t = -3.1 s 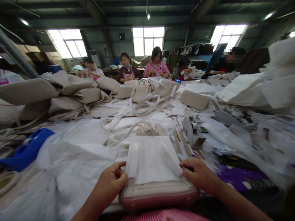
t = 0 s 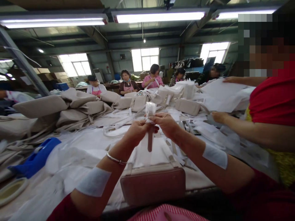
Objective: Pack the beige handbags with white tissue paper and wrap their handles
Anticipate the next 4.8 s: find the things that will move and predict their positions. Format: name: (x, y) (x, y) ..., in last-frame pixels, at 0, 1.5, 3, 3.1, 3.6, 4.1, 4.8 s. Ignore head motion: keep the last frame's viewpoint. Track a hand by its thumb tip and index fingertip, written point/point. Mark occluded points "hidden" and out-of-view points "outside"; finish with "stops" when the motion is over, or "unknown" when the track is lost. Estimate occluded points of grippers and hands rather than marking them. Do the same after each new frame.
tissue-wrapped shoulder strap: (150, 115) (172, 133) (155, 131) (155, 131) (152, 128) (148, 133) (150, 135)
right hand: (149, 118)/(147, 119) (197, 167)/(196, 178) (161, 142)/(160, 146) (159, 142)/(159, 146) (157, 139)/(159, 148) (154, 154)/(156, 158) (154, 153)/(157, 158)

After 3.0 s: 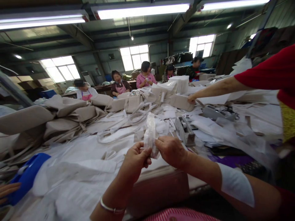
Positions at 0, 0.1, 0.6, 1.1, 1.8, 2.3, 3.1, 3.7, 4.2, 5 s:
tissue-wrapped shoulder strap: (150, 135) (150, 135) (148, 133) (144, 138) (146, 141) (150, 141) (151, 143) (148, 137) (146, 135) (148, 139)
left hand: (152, 147)/(150, 148) (153, 148)/(152, 151) (153, 152)/(155, 159) (146, 150)/(147, 154) (146, 148)/(146, 155) (155, 157)/(156, 160) (154, 151)/(154, 156) (154, 144)/(151, 148) (151, 137)/(150, 141) (153, 140)/(155, 146)
right hand: (158, 145)/(158, 149) (157, 145)/(157, 150) (154, 144)/(157, 153) (152, 160)/(155, 164) (152, 160)/(156, 164) (150, 152)/(155, 156) (150, 146)/(155, 150) (149, 134)/(153, 137) (150, 134)/(154, 139) (148, 138)/(151, 142)

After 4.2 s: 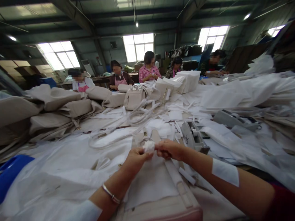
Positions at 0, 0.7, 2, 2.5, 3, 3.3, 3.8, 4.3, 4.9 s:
beige handbag: (154, 190) (154, 190) (152, 192) (152, 199) (145, 204) (139, 209) (139, 212) (133, 207) (133, 211)
tissue-wrapped shoulder strap: (149, 147) (151, 151) (152, 152) (153, 152) (162, 179) (163, 195) (165, 191) (162, 185) (163, 185)
left hand: (155, 153)/(153, 156) (158, 155)/(159, 161) (156, 153)/(153, 162) (156, 152)/(155, 161) (171, 193)/(174, 204) (173, 220)/outside outside (183, 214)/(182, 215) (181, 209)/(184, 220)
right hand: (154, 148)/(159, 154) (151, 150)/(154, 156) (169, 169)/(169, 172) (175, 186)/(178, 179) (185, 220)/(178, 209) outside/(178, 220) (180, 208)/outside (185, 214)/(168, 191) (180, 202)/(165, 185)

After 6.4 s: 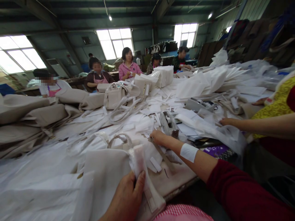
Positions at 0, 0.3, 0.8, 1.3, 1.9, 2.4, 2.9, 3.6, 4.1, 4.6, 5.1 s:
flat beige strip: hidden hidden hidden hidden hidden hidden hidden hidden (157, 153) (152, 153) (152, 146)
right hand: (152, 140)/(151, 139) (154, 141)/(152, 141) (154, 140)/(151, 138) (155, 141)/(151, 139) (147, 138)/(147, 137) (148, 139)/(146, 135) (148, 140)/(147, 135) (148, 140)/(147, 135) (149, 140)/(147, 135) (153, 132)/(150, 128) (154, 168)/(152, 157)

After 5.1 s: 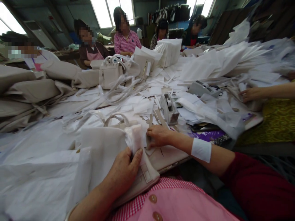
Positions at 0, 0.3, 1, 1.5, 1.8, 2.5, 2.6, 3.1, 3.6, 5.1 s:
beige handbag: (111, 163) (110, 165) (111, 162) (110, 163) (110, 164) (108, 165) (108, 166) (110, 165) (112, 166) (97, 180)
tissue-wrapped shoulder strap: (129, 138) (129, 138) (129, 137) (129, 138) (129, 139) (128, 139) (128, 140) (127, 139) (127, 139) (118, 147)
flat beige strip: (150, 127) (151, 125) (147, 128) (146, 121) (150, 116) (150, 116) (150, 116) (150, 116) (150, 116) hidden
flat beige strip: hidden hidden hidden hidden hidden hidden (151, 133) (149, 135) (147, 137) (110, 158)
left hand: (142, 149)/(141, 155) (142, 150)/(142, 157) (142, 150)/(141, 157) (142, 150)/(142, 156) (142, 149)/(141, 160) (142, 149)/(140, 160) (142, 149)/(141, 160) (141, 149)/(140, 158) (141, 149)/(140, 158) (130, 157)/(134, 157)
right hand: (150, 148)/(149, 138) (148, 149)/(149, 142) (153, 145)/(150, 146) (154, 128)/(153, 128) (157, 114)/(157, 116) (151, 131)/(152, 130) (154, 128)/(150, 127) (153, 126)/(152, 127) (151, 136)/(153, 142) (121, 161)/(118, 155)

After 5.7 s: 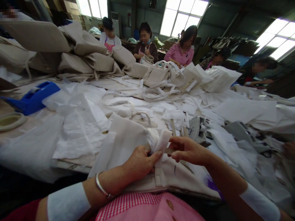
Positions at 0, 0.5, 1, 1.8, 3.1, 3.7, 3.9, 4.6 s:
tissue-wrapped shoulder strap: (153, 139) (154, 139) (153, 151) hidden hidden hidden hidden hidden
flat beige strip: (169, 150) (158, 147) (149, 144) (146, 145) hidden (152, 150) (153, 149) (151, 152)
left hand: (163, 152)/(156, 161) (161, 151)/(154, 165) (159, 154)/(158, 160) (155, 154)/(155, 159) (160, 152)/(159, 160) (160, 152)/(156, 162) (160, 152)/(158, 160) (160, 155)/(156, 162)
right hand: (173, 157)/(162, 145) (168, 155)/(161, 156) (155, 148)/(155, 152) (146, 150)/(151, 155) (155, 148)/(158, 152) (154, 149)/(155, 150) (154, 149)/(155, 151) (155, 151)/(156, 152)

